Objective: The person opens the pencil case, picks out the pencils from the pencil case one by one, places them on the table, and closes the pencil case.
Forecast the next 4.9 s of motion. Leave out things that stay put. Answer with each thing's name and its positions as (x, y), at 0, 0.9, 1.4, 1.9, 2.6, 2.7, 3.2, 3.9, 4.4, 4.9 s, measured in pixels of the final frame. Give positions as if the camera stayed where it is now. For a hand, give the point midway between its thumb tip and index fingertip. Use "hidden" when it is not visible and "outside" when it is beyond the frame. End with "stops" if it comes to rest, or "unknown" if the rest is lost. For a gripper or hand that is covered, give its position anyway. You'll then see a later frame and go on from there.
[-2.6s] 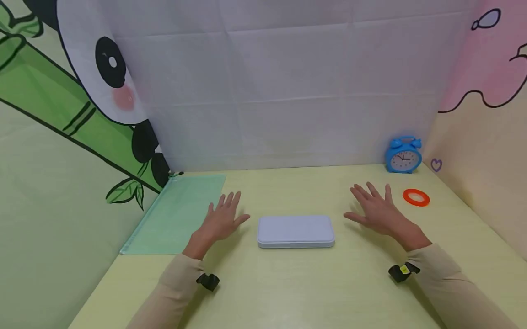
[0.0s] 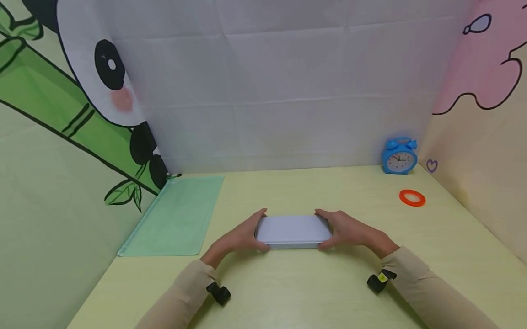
pale lavender pencil case: (294, 231) (293, 231) (292, 229) (292, 222) stops
right hand: (308, 228) (307, 229) (309, 217) (315, 197) (313, 205) (312, 207) (311, 209) (305, 220) (298, 220) (292, 222)

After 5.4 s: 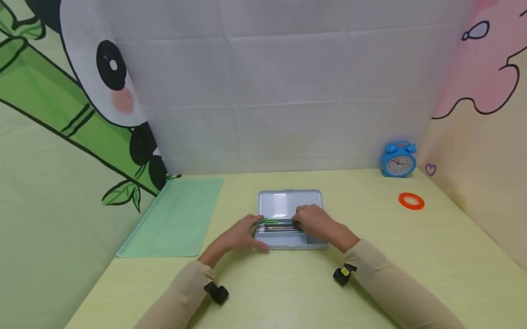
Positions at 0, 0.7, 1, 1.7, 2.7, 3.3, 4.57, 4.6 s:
teal pencil: hidden (289, 219) (293, 217) (357, 216) (360, 220) stops
right hand: (289, 223) (292, 221) (307, 218) (351, 217) (359, 220) (358, 220) (316, 213) (315, 214)

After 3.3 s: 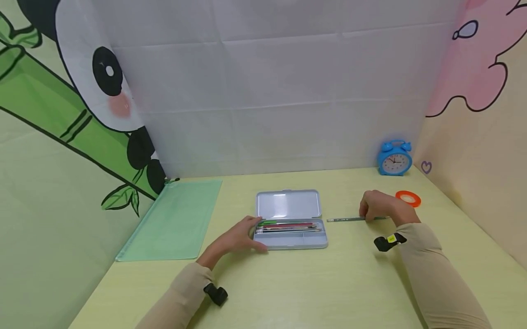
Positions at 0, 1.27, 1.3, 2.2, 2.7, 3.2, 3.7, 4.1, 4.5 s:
right hand: (355, 218) (313, 213) (312, 214) (293, 232) (288, 234) (286, 233) stops

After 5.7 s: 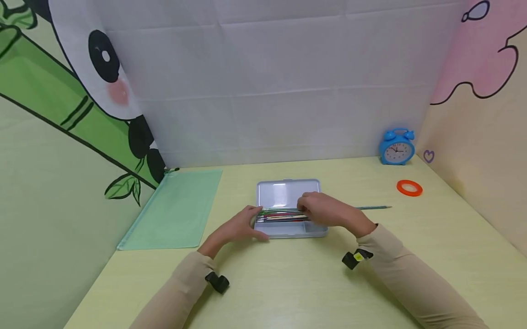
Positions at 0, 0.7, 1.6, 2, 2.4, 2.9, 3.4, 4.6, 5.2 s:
teal pencil: (288, 211) (310, 200) (354, 204) (359, 208) stops
right hand: (294, 213) (308, 206) (345, 206) (351, 210) (355, 211) (355, 213) (357, 212) (354, 209) (353, 208)

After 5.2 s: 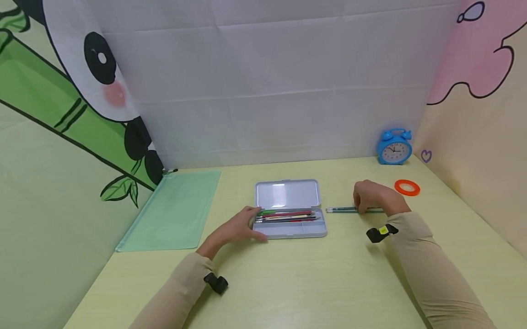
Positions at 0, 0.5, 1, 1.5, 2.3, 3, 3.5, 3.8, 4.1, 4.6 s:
right hand: (350, 209) (348, 208) (349, 209) (349, 208) (327, 200) (300, 212) (291, 215) (288, 215) stops

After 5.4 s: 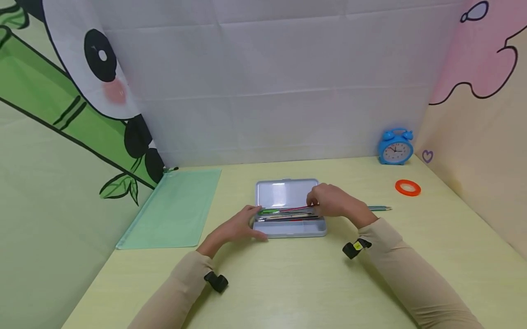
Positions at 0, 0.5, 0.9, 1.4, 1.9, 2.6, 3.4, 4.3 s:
red and black striped pencil: (300, 208) (324, 195) (350, 188) (362, 190) (368, 198) (363, 210) (361, 215) (359, 214)
right hand: (304, 208) (322, 198) (345, 191) (356, 193) (362, 200) (361, 210) (357, 214) (349, 211)

